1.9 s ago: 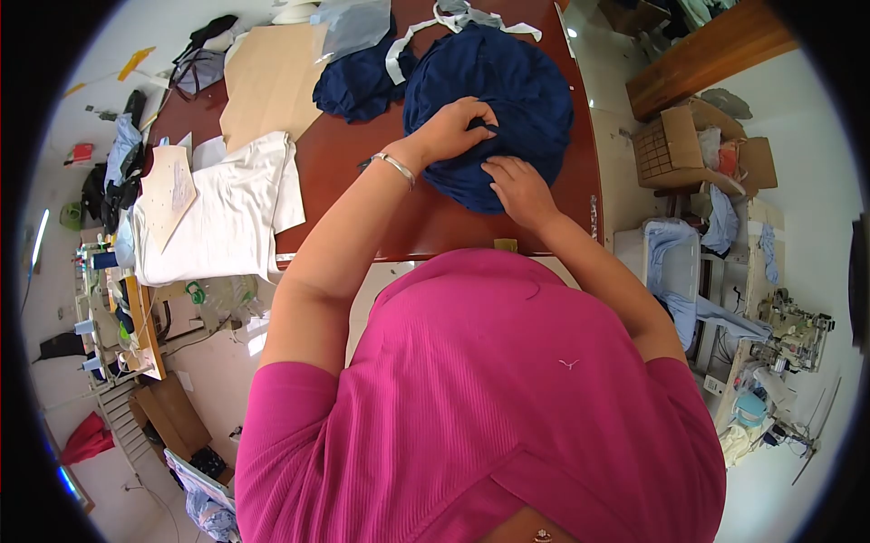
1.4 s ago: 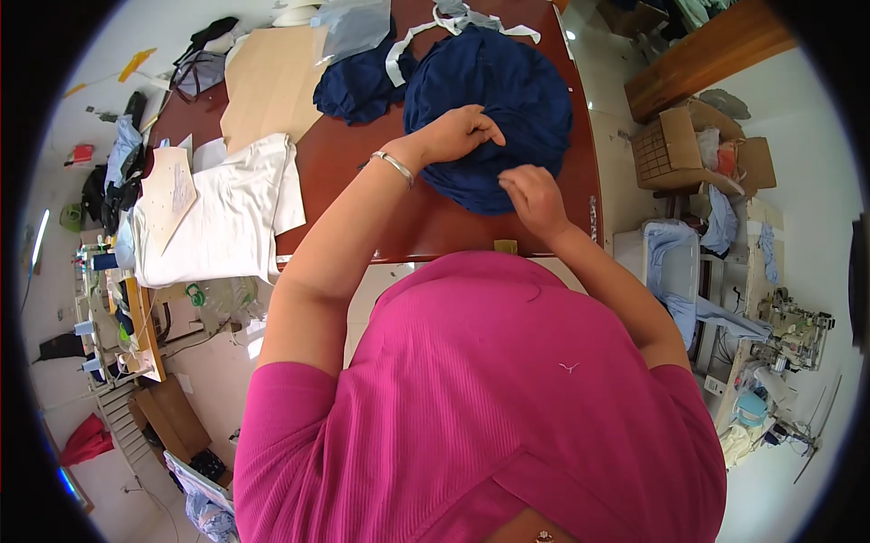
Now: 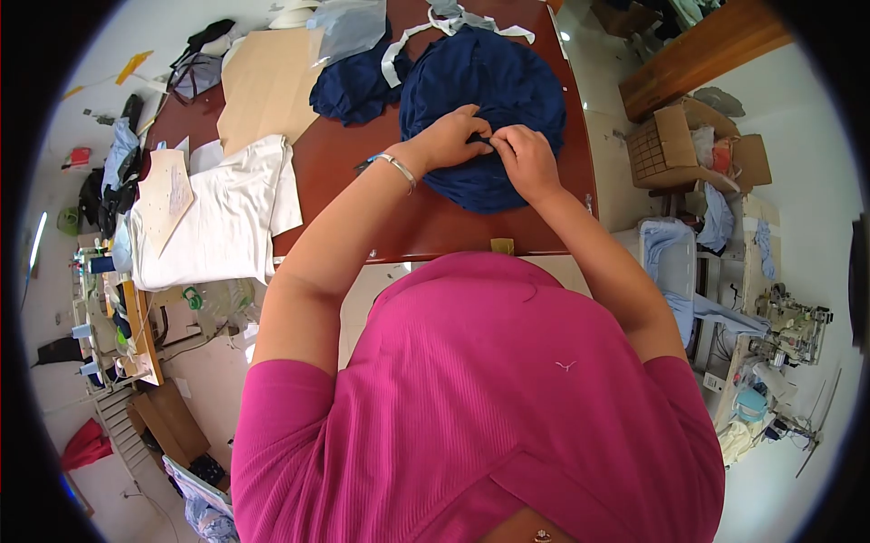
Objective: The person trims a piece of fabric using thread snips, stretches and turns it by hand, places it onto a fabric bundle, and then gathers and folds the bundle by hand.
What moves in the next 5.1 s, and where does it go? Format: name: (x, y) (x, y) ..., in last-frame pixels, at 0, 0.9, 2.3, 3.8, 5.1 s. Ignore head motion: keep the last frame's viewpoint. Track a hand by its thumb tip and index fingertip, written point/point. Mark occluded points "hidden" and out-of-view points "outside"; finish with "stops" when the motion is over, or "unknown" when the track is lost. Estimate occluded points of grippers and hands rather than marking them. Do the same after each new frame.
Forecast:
left hand: (483, 152)/(486, 138) (488, 126)/(484, 117) (487, 125)/(478, 126) (493, 143)/(485, 135) (492, 125)/(467, 134)
right hand: (496, 142)/(502, 141) (496, 175)/(496, 169) (492, 168)/(492, 162) (509, 131)/(512, 128) (497, 182)/(498, 181)

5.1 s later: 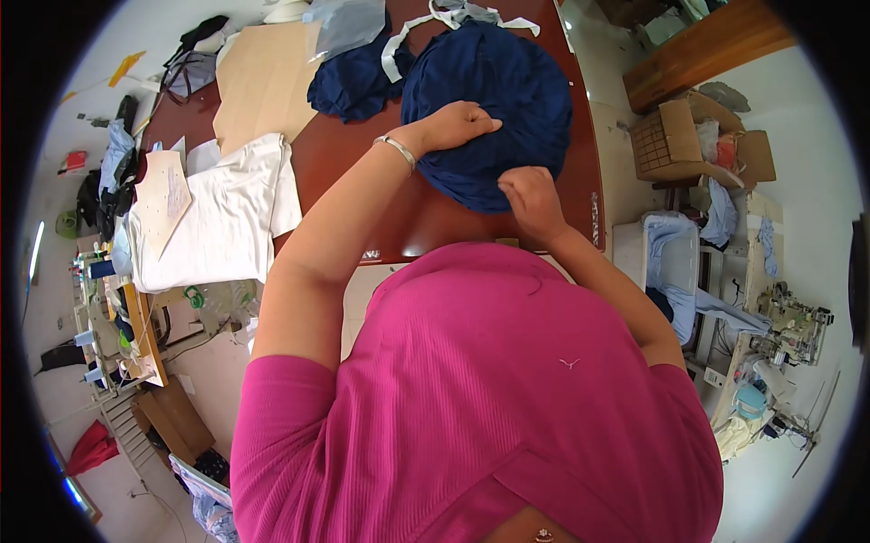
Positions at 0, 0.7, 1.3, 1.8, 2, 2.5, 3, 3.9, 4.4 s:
left hand: (499, 125)/(472, 134) (493, 116)/(476, 123) (493, 141)/(487, 127) (499, 119)/(492, 107) (498, 121)/(492, 109) (498, 134)/(492, 124) (493, 133)/(491, 117) (498, 137)/(488, 127) (493, 147)/(492, 129)
right hand: (503, 186)/(505, 184) (499, 191)/(498, 189) (506, 123)/(509, 120) (501, 183)/(501, 172) (503, 184)/(503, 177) (516, 147)/(515, 145) (503, 174)/(502, 167) (498, 175)/(495, 171) (510, 156)/(508, 154)

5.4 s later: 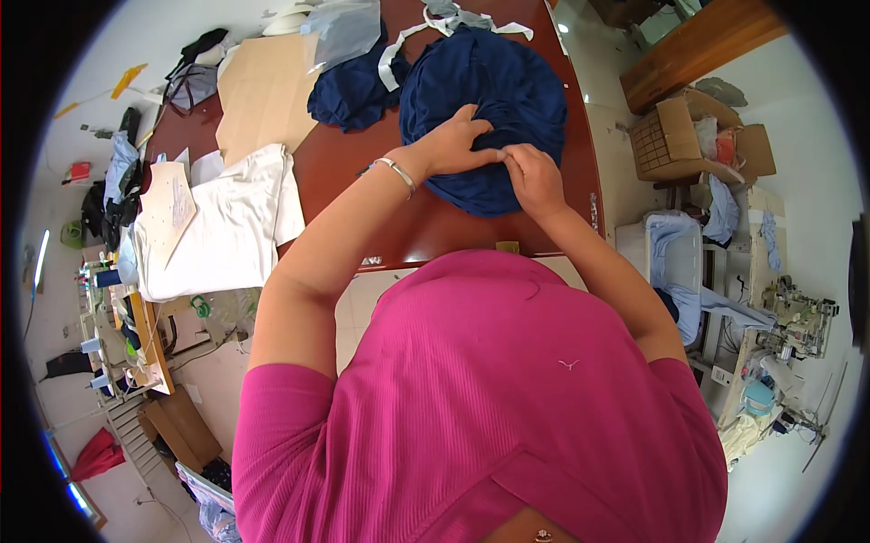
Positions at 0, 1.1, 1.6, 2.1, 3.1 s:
left hand: (495, 155)/(489, 133) (489, 150)/(476, 137) (488, 153)/(480, 137) (482, 165)/(480, 150) (482, 130)/(462, 137)
right hand: (506, 156)/(506, 155) (509, 172)/(512, 168) (510, 157)/(511, 166) (503, 133)/(505, 142) (488, 168)/(491, 162)

